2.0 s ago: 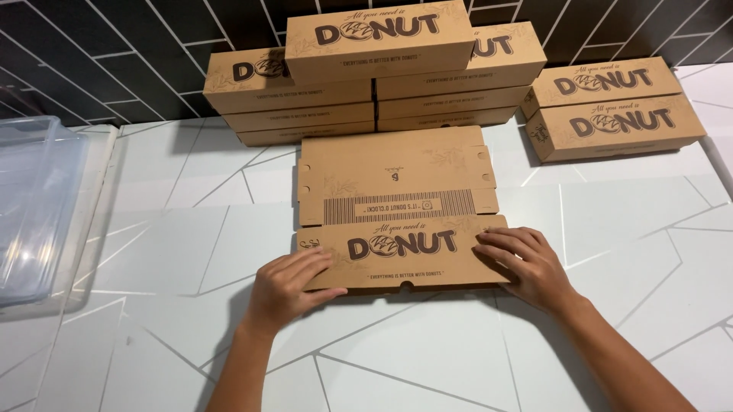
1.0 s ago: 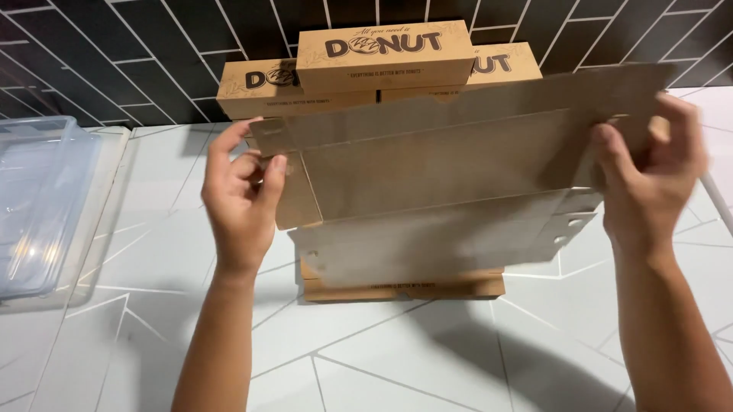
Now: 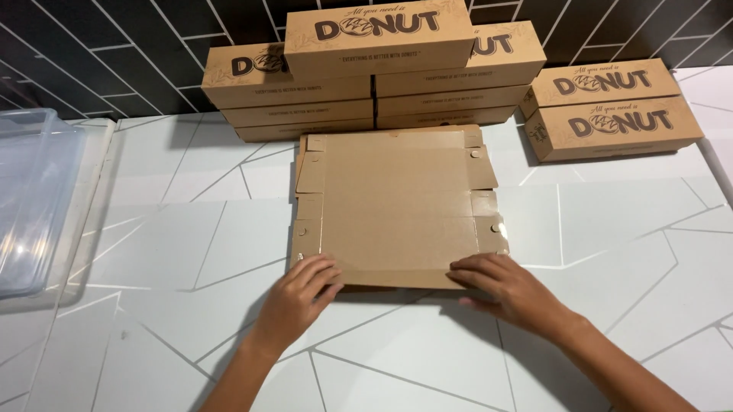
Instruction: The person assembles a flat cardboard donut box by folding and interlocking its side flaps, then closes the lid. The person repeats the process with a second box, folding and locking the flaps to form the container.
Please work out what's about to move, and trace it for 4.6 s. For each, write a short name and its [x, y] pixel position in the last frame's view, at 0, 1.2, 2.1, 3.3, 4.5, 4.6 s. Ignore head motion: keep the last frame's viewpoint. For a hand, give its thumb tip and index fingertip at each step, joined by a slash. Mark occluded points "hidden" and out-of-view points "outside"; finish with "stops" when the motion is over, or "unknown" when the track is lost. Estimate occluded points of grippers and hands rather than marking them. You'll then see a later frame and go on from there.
flat cardboard donut box blank: [399, 215] [401, 195] stops
left hand: [340, 285]/[338, 272] [405, 294]/[391, 248] [411, 295]/[396, 243] [383, 292]/[348, 241] [410, 294]/[380, 240] [395, 292]/[383, 244]
right hand: [460, 301]/[450, 275] [398, 283]/[388, 248] [435, 289]/[458, 235] [423, 285]/[442, 234] [395, 301]/[410, 240] [380, 314]/[384, 250]

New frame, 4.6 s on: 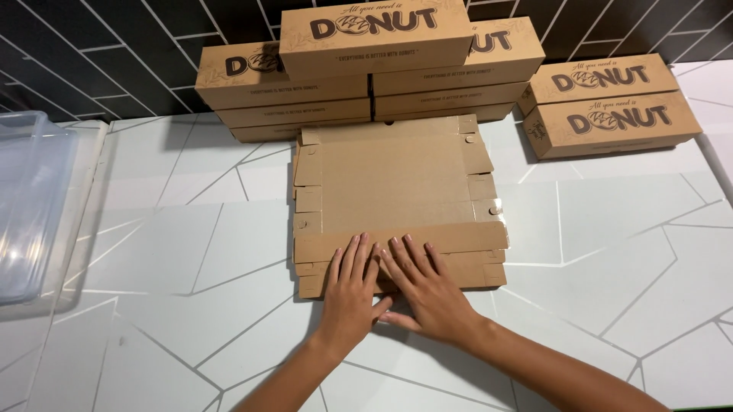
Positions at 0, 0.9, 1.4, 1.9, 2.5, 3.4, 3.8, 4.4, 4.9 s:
left hand: [393, 295]/[379, 246] [397, 288]/[385, 246] [397, 292]/[386, 250] [400, 292]/[389, 253] [401, 291]/[385, 249] [400, 291]/[383, 250] [401, 297]/[405, 254] [391, 286]/[361, 239] [379, 277]/[339, 234]
right hand: [378, 319]/[381, 253] [385, 307]/[395, 246] [393, 309]/[399, 254] [394, 307]/[396, 252] [433, 288]/[447, 235] [434, 286]/[447, 234] [402, 291]/[404, 246] [410, 287]/[413, 244] [408, 287]/[411, 246]

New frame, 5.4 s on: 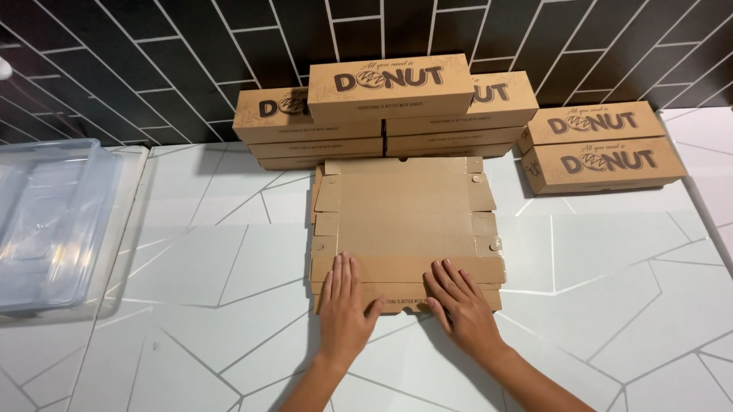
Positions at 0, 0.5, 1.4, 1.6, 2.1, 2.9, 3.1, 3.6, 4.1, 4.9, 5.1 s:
left hand: [384, 295]/[354, 258] [370, 293]/[354, 261] [413, 316]/[400, 276] [400, 313]/[396, 274] [404, 315]/[398, 274] [410, 309]/[394, 276] [411, 310]/[395, 277] [408, 311]/[394, 275] [410, 307]/[394, 276] [404, 314]/[398, 273] [407, 329]/[405, 279]
right hand: [430, 301]/[426, 273] [449, 299]/[447, 268] [420, 294]/[419, 268] [398, 306]/[400, 270] [394, 316]/[399, 273] [419, 303]/[445, 267] [400, 315]/[416, 273] [405, 303]/[419, 267] [424, 302]/[445, 267] [398, 309]/[419, 269] [386, 318]/[402, 273]

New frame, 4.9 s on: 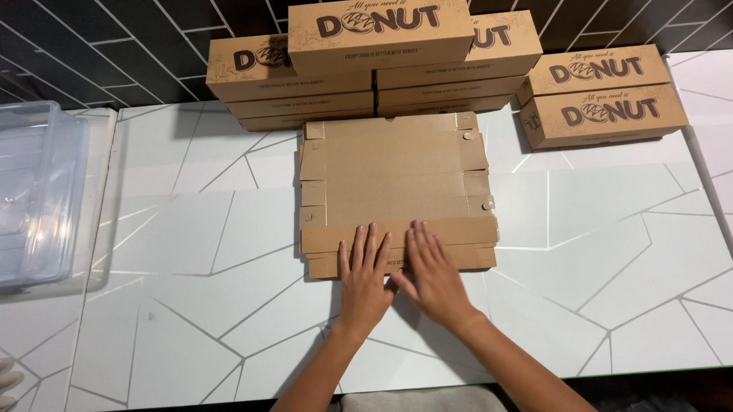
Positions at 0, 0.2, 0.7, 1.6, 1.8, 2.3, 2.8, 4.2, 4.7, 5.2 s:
right hand: [391, 273]/[411, 232] [378, 282]/[393, 236] [383, 277]/[394, 235] [395, 270]/[401, 235] [442, 261]/[454, 229] [429, 265]/[445, 230] [418, 270]/[437, 233] [434, 262]/[445, 225] [423, 264]/[436, 227] [421, 271]/[434, 233]

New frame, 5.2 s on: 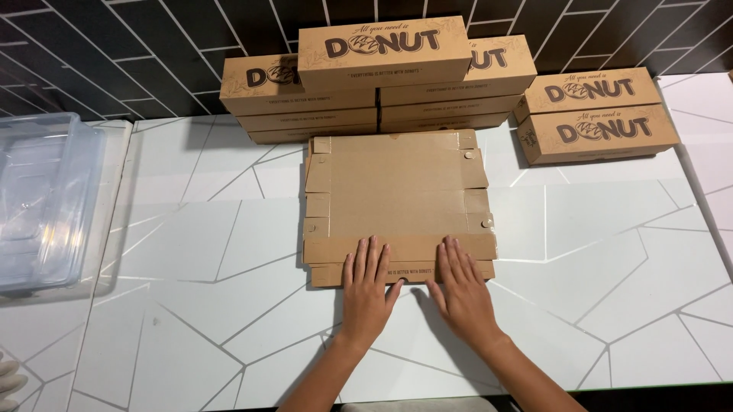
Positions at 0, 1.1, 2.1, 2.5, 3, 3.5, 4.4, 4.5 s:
left hand: [404, 279]/[388, 244] [382, 278]/[360, 244] [392, 295]/[389, 248] [399, 283]/[390, 247] [401, 281]/[389, 249] [399, 282]/[388, 250] [399, 282]/[390, 249] [400, 286]/[400, 249]
right hand: [427, 282]/[440, 244] [406, 281]/[414, 245] [380, 299]/[388, 255] [402, 280]/[418, 242] [422, 270]/[442, 236] [412, 275]/[435, 239] [419, 268]/[436, 236] [407, 273]/[420, 239]

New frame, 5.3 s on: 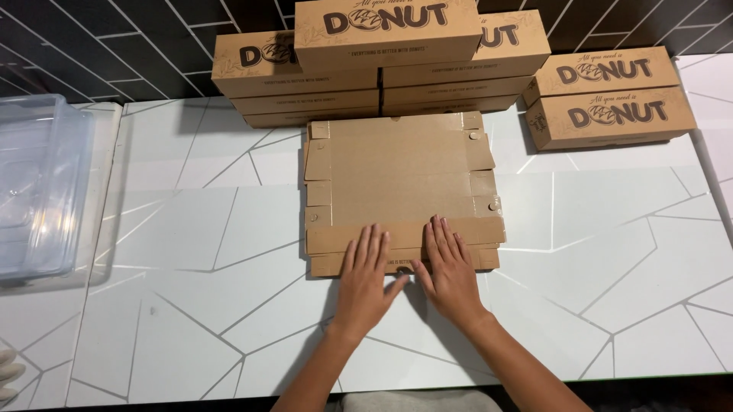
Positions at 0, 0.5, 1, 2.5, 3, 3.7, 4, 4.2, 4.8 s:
left hand: [410, 276]/[388, 234] [404, 270]/[392, 236] [401, 270]/[393, 236] [381, 265]/[356, 231] [365, 261]/[335, 231] [415, 283]/[392, 237] [403, 275]/[389, 237] stops
right hand: [411, 261]/[426, 226] [430, 265]/[447, 229] [436, 257]/[457, 224] [430, 256]/[452, 222] [429, 258]/[452, 223] [411, 262]/[433, 225] [390, 279]/[404, 236] [431, 267]/[452, 231] [434, 261]/[458, 228]

